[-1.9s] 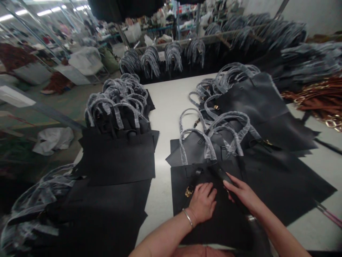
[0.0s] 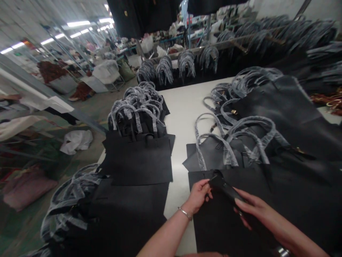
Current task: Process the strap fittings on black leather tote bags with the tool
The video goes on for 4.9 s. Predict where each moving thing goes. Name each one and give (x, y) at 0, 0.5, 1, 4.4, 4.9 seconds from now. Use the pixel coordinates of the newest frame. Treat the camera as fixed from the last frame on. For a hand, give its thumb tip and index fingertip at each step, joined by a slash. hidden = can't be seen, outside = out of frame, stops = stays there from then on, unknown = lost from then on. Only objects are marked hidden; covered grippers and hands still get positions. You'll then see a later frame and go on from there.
black handheld nozzle tool with hose: (235, 199) (241, 198) (243, 195) hidden hidden
black leather tote bag with wrapped handles: (227, 223) (227, 223) (227, 223) hidden (125, 229)
left hand: (212, 184)/(215, 185) (219, 193)/(216, 191) (220, 192)/(215, 181) unknown
right hand: (235, 200)/(227, 188) (243, 202)/(238, 189) (240, 195)/(238, 183) unknown

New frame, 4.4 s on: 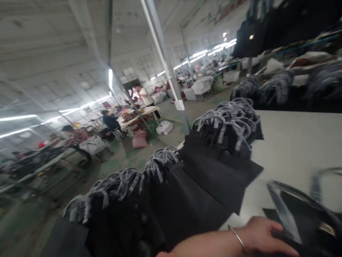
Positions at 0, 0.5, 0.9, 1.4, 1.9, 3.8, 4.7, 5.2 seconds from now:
black leather tote bag with wrapped handles: hidden (191, 205) (200, 194) stops

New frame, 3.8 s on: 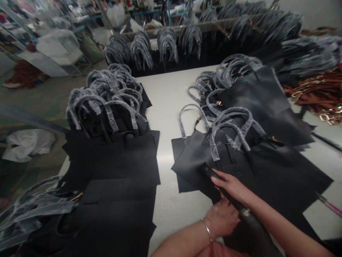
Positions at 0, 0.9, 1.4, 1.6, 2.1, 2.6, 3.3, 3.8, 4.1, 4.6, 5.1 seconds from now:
black handheld nozzle tool with hose: (222, 186) (231, 196) (233, 196) (234, 197) (230, 196) (229, 193) (244, 187) (255, 189) (260, 184) (278, 184) (278, 178)
left hand: (241, 221)/(242, 212) (240, 225)/(239, 214) (230, 210)/(234, 203) (211, 178)/(213, 178) (212, 175)/(207, 176) (208, 180)/(208, 182) (231, 204)/(237, 194) (234, 201)/(238, 192) (238, 199)/(242, 189) (234, 194)/(242, 188) (238, 194)/(246, 185)
right hand: (214, 178)/(211, 171) (229, 196)/(223, 186) unknown

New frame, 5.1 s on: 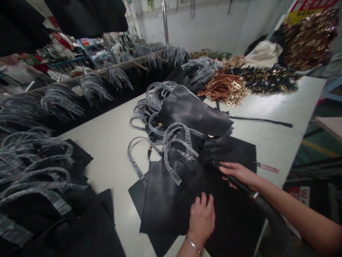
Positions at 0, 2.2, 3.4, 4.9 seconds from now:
black handheld nozzle tool with hose: (226, 173) (276, 199) (215, 210) (244, 202)
black leather tote bag with wrapped handles: (227, 218) (227, 218) (227, 218) (218, 213)
left hand: (211, 209)/(213, 195) (184, 168)/(186, 170) (196, 211)/(196, 205) (198, 173)/(193, 170)
right hand: (221, 167)/(218, 162) (280, 208)/(267, 187) (216, 213)/(206, 194) (249, 210)/(241, 192)

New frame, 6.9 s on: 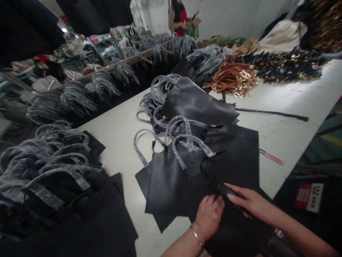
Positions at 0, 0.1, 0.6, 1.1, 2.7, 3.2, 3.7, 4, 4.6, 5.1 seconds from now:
black handheld nozzle tool with hose: (229, 196) (224, 193) (226, 199) (213, 204) hidden hidden (218, 191) (214, 185) (234, 182) (235, 180)
black leather tote bag with wrapped handles: (232, 211) (232, 211) (232, 211) (232, 211) (232, 211) (186, 189) (82, 234) (91, 234) stops
black leather tote bag with wrapped handles: (168, 189) (168, 189) (168, 189) (168, 189) (168, 189) (168, 189) (168, 189) (177, 191) (190, 210) (188, 208)
left hand: (222, 210)/(227, 202) (223, 212)/(227, 202) (225, 217)/(229, 214) (223, 219)/(223, 217) (198, 190)/(185, 177) (176, 187)/(172, 183) (52, 205)/(39, 205) (167, 175)/(165, 166) (193, 199)/(192, 188) (192, 198)/(194, 189)
right hand: (227, 193)/(223, 184) (220, 190)/(217, 182) (225, 200)/(220, 191) (212, 208)/(206, 194) unknown

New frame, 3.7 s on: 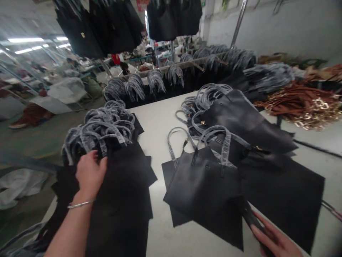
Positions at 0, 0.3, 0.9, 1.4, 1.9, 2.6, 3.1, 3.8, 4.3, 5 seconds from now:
black handheld nozzle tool with hose: (251, 219) (248, 211) (277, 220) (279, 218) (257, 211) (233, 201) (216, 195) (200, 188) (184, 183) (196, 182)
black leather tote bag with wrapped handles: (206, 196) (207, 195) (211, 222) (209, 218) stops
left hand: (111, 157)/(104, 153) (194, 176)/(194, 167) (215, 213)/(217, 201) (215, 211)/(219, 203) (217, 212)/(219, 204) (214, 212)/(217, 207) (215, 213)/(219, 208) (215, 212)/(216, 211) (215, 209)/(217, 197) (178, 181)/(176, 173)
right hand: (251, 223)/(248, 209) (247, 213)/(246, 202) (267, 209)/(262, 204) (263, 202)/(263, 205) (250, 204)/(245, 198) (228, 200)/(226, 193) (210, 194)/(209, 186) (195, 186)/(193, 183) (177, 179)/(178, 181) (192, 184)/(196, 178)

